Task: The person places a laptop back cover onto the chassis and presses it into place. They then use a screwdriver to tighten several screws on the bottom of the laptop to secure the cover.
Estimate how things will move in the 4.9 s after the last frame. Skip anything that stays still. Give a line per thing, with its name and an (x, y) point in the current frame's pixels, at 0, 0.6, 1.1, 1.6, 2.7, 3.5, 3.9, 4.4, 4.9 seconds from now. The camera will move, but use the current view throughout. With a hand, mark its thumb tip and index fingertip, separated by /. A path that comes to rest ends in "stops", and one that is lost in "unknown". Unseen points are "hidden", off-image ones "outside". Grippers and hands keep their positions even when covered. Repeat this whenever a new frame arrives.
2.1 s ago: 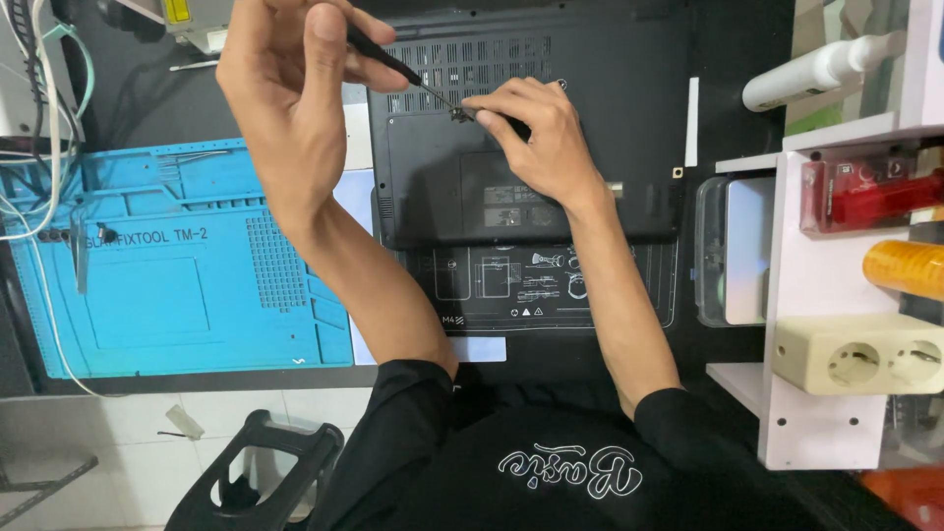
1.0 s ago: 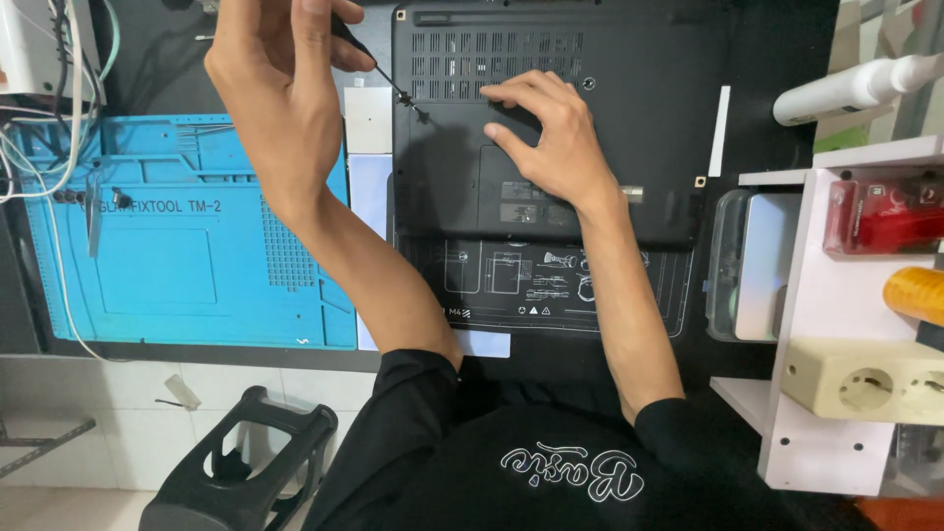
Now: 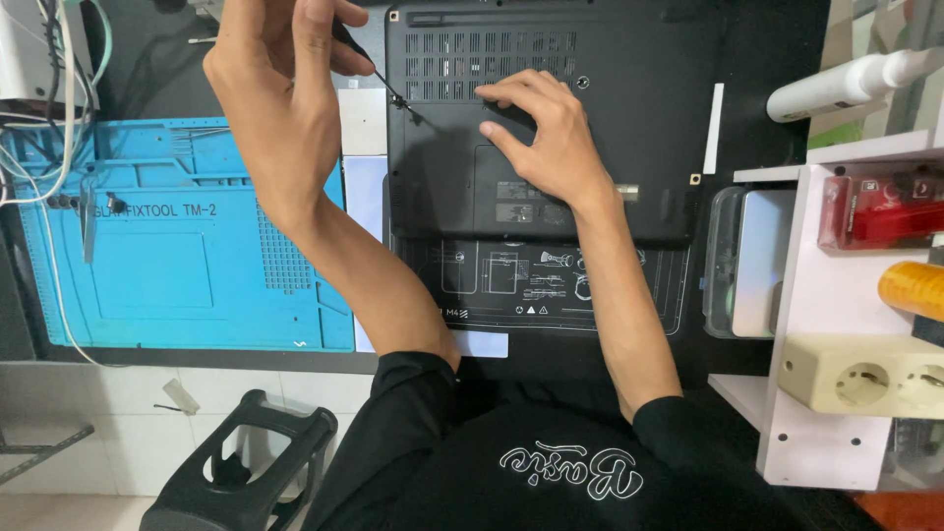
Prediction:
black and blue precision screwdriver: (348, 40) (350, 41) (350, 37) (352, 38) (341, 39) (328, 47) (337, 56) (341, 58) (354, 76)
left hand: outside outside outside outside (290, 7)/outside outside (302, 23)/(321, 18) (303, 24)/(317, 13) (328, 41)/(312, 28)

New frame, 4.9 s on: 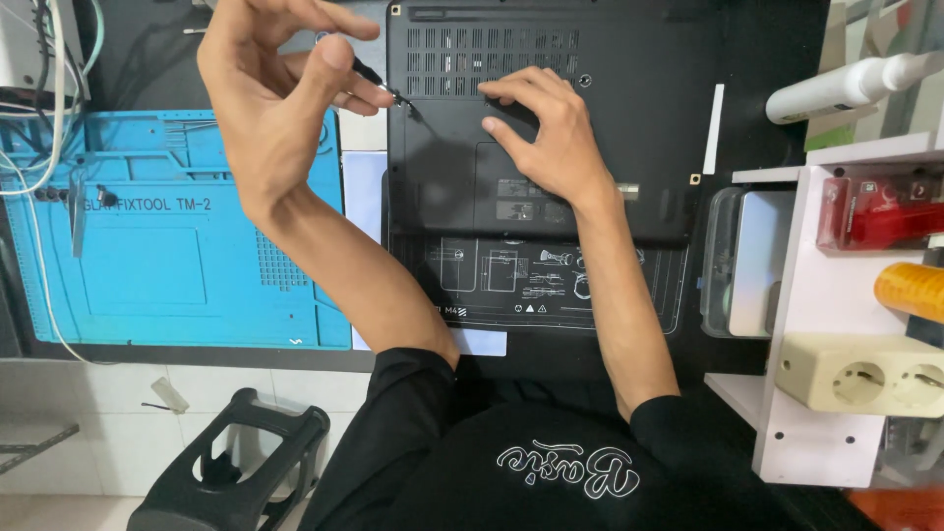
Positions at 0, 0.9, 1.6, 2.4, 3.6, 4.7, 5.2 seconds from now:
black and blue precision screwdriver: (361, 69) (364, 71) (360, 65) (356, 63) (348, 56) (341, 48) (341, 46)
left hand: (336, 33)/(319, 20) (334, 37)/(325, 17) (314, 27)/(341, 39) (302, 25)/(343, 23) (318, 16)/(316, 7) (302, 4)/outside (291, 3)/(322, 4)

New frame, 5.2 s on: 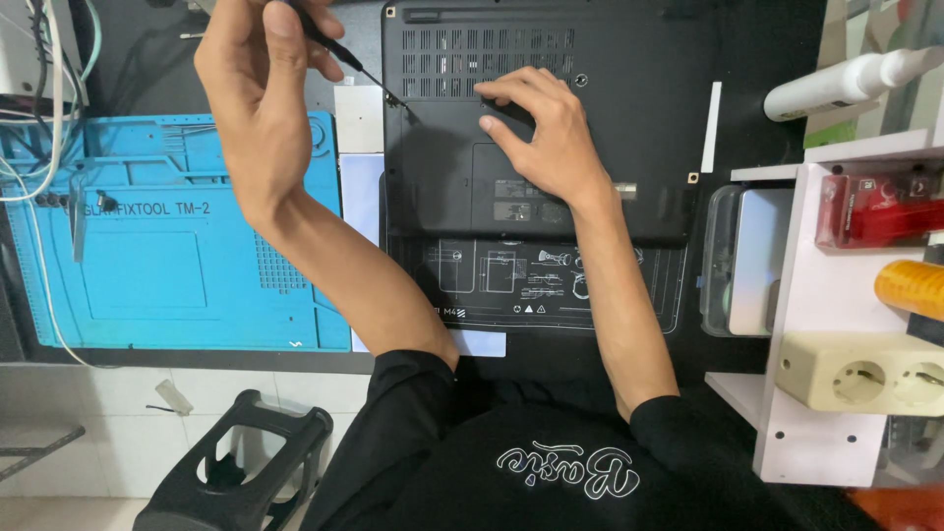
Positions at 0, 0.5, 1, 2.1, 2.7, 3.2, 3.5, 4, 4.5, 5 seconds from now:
black and blue precision screwdriver: (333, 47) (332, 48) (335, 48) (360, 72) (368, 62) (395, 43) (430, 42) (367, 39) (204, 235) (300, 233)
left hand: (282, 5)/(314, 6) outside/(305, 18) outside/(310, 18) (328, 34)/(327, 20) (261, 11)/(321, 23) outside/(353, 6) outside/(393, 12) (269, 3)/(321, 24) (120, 274)/(171, 210) (257, 223)/(283, 221)
right hand: (487, 124)/(481, 91) (487, 124)/(481, 91) (488, 123)/(481, 92) (487, 125)/(483, 93) (481, 133)/(479, 94) (498, 107)/(500, 104) (500, 99)/(499, 95) (509, 89)/(508, 76) (492, 106)/(489, 92) (447, 166)/(441, 127)

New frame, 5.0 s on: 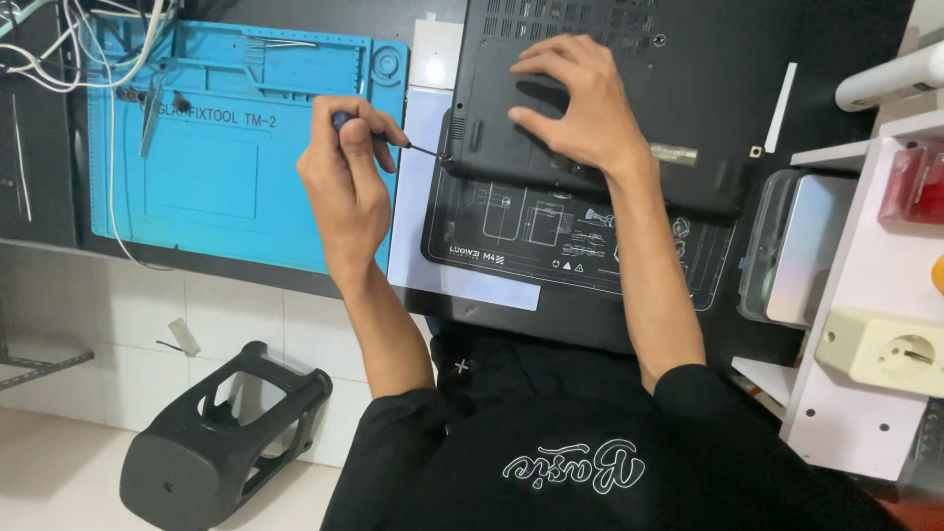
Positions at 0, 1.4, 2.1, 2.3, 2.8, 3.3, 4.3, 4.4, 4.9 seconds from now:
black and blue precision screwdriver: (383, 136) (433, 108) (409, 108) (407, 119) (407, 130) (416, 133) (435, 139) stops
left hand: (351, 112)/(368, 124) (433, 85)/(432, 94) (396, 87)/(390, 83) (403, 108)/(375, 110) (407, 139)/(385, 122) (414, 143)/(408, 120) (386, 144)/(408, 123) (401, 146)/(410, 122) (401, 150)/(402, 128)
right hand: (517, 117)/(519, 76) (484, 169)/(475, 110) (482, 169)/(473, 110) (482, 170)/(473, 111) (480, 171)/(474, 115) (479, 171)/(472, 115) (482, 169)/(476, 116) stops

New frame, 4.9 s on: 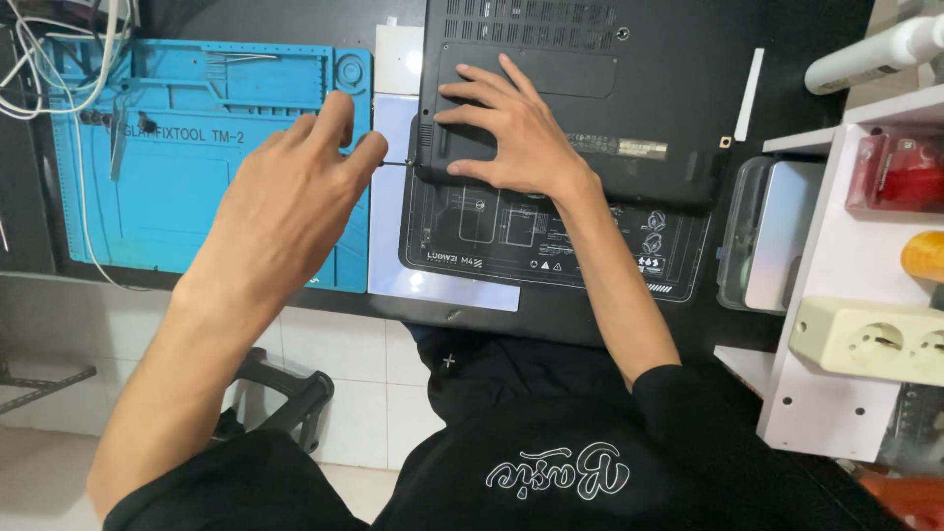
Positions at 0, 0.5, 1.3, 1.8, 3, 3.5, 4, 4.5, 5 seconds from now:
black and blue precision screwdriver: (382, 162) (348, 151) (368, 154) (392, 155) (397, 164) (367, 160) (380, 160) stops
left hand: (356, 175)/(353, 153) (342, 149)/(305, 158) (358, 153)/(338, 151) (355, 163)/(363, 156) (362, 165)/(367, 154) (367, 161)/(336, 164) (372, 160)/(348, 161) (360, 161)/(346, 159) (377, 158)/(343, 162)
right hand: (454, 176)/(440, 126) (460, 178)/(449, 139) (458, 181)/(447, 157) (458, 181)/(448, 157) (460, 186)/(450, 162) (460, 185)/(453, 155) (462, 182)/(455, 164) stops

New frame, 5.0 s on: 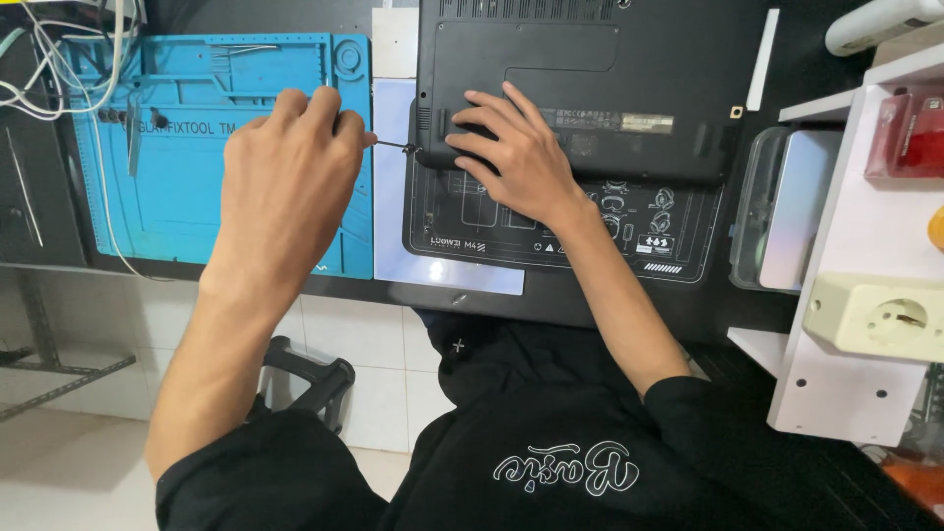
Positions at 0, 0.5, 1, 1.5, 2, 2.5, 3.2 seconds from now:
black and blue precision screwdriver: (372, 140) (380, 145) (377, 149) (413, 148) (492, 155) (484, 174) (469, 178)
left hand: (367, 140)/(333, 145) (354, 148)/(348, 138) (355, 156)/(346, 138) (403, 149)/(372, 153) (482, 157)/(458, 152) (472, 173)/(447, 175) (455, 175)/(428, 175)
right hand: (460, 164)/(452, 146) (459, 164)/(452, 147) (460, 165)/(453, 149) (486, 163)/(486, 152) (586, 169)/(586, 148) (574, 182)/(572, 170) (561, 194)/(563, 177)

